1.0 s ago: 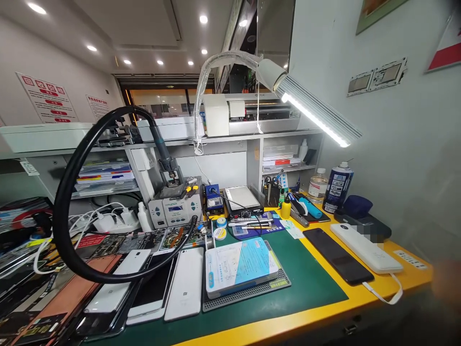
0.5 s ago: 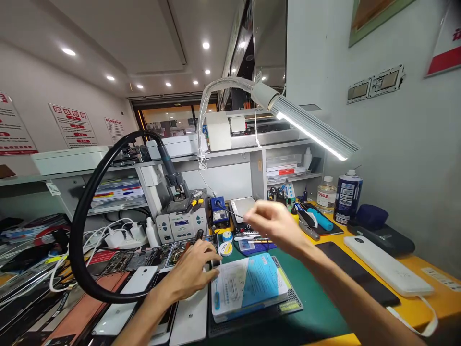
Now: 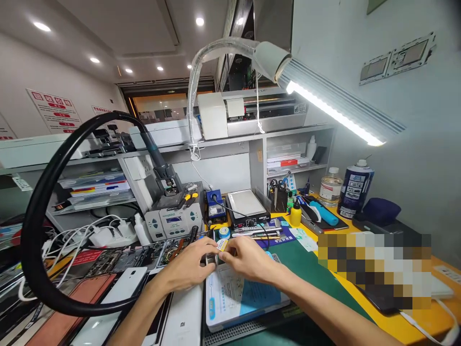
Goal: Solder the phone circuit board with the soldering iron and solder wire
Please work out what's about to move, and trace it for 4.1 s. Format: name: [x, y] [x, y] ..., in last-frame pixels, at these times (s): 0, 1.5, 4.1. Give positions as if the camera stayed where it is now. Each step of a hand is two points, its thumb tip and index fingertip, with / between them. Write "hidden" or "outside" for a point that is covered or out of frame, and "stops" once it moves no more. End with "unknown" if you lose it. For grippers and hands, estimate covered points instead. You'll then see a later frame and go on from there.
phone circuit board: [218, 250] [220, 250] [216, 240]
left hand: [221, 265]/[222, 256] [218, 259]/[218, 242] unknown
right hand: [219, 259]/[222, 256] [222, 245]/[225, 247] [228, 245]/[224, 253]

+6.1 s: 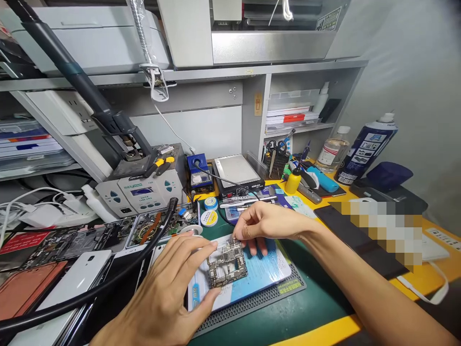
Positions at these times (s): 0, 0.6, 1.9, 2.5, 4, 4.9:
thin solder wire: hidden hidden hidden [229, 213] [217, 229] [214, 227]
left hand: [208, 278]/[216, 249] [205, 277]/[215, 246] [205, 288]/[216, 253] [222, 226]/[215, 222] [218, 237]/[211, 234] [213, 230]/[207, 229]
right hand: [241, 241]/[240, 244] [241, 243]/[240, 246] [235, 218]/[242, 226] [241, 209]/[239, 208] [218, 230]/[216, 227] [218, 225]/[218, 224]

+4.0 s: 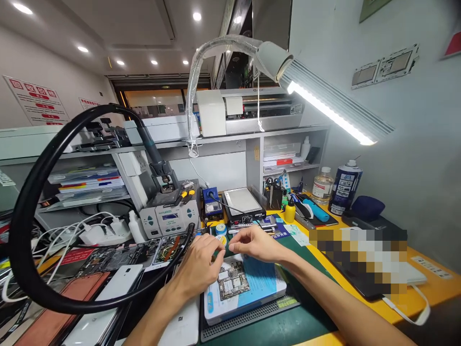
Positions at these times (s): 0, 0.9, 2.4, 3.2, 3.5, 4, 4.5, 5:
gray soldering iron with black grip: [218, 200] [218, 200] [222, 186] [259, 215] [260, 225] [259, 234] [257, 235] [254, 236]
thin solder wire: [227, 247] [225, 244] hidden hidden [218, 249] [222, 270] stops
left hand: [228, 253]/[222, 251] [224, 246]/[219, 246] [215, 238]/[213, 241] [213, 234]/[212, 237] [221, 247]/[215, 251] [225, 262]/[215, 265] [227, 265]/[215, 266] [228, 265]/[215, 267]
right hand: [228, 247]/[226, 246] [228, 243]/[228, 243] [206, 189]/[208, 184] [261, 201]/[255, 201] [258, 207]/[252, 210] [249, 219]/[247, 221] [247, 221]/[244, 225] [243, 223]/[242, 230]

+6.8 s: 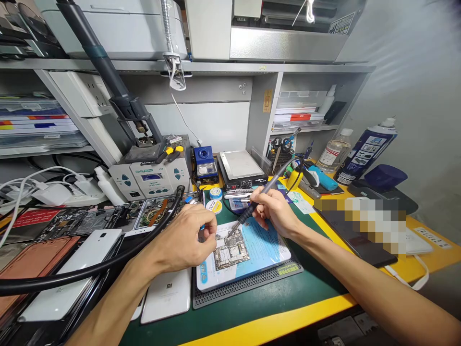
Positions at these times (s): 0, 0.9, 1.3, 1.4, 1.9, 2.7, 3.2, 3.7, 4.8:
left hand: [223, 236]/[209, 237] [223, 236]/[209, 237] [222, 236]/[208, 238] [222, 237]/[208, 238] [222, 237]/[209, 237] [222, 237]/[209, 238] [221, 237]/[209, 238] [211, 237]/[207, 239] [208, 235]/[208, 239]

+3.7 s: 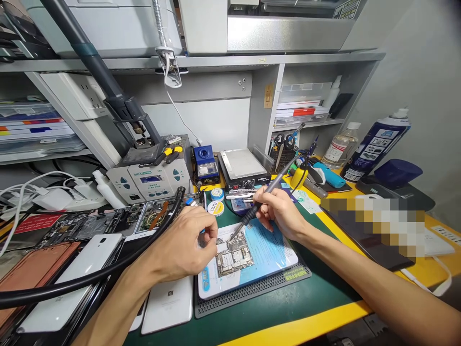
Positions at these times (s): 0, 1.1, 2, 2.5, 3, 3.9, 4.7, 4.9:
thin solder wire: [220, 244] [221, 238] [220, 238] [221, 237] [221, 237] [225, 235] stops
left hand: [212, 241]/[208, 243] [209, 239]/[209, 244] [208, 239]/[208, 244] [209, 237]/[208, 243] [207, 236]/[208, 244] [216, 232]/[216, 243] stops
right hand: [249, 190]/[248, 200] [252, 195]/[257, 203] stops

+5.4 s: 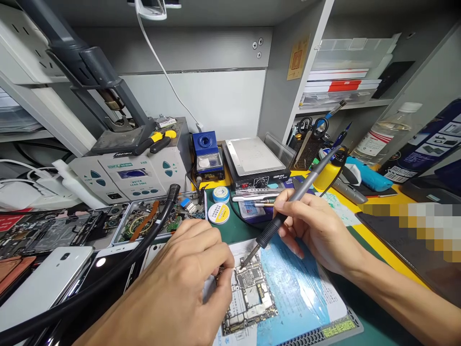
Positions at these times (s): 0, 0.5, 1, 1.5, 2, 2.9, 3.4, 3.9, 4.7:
left hand: [226, 259]/[226, 282] [225, 261]/[225, 283] [226, 260]/[227, 281] [227, 258]/[226, 282] [232, 263]/[236, 281] [230, 262]/[231, 280] [231, 262]/[236, 280] [228, 262]/[230, 283] [227, 264]/[220, 289]

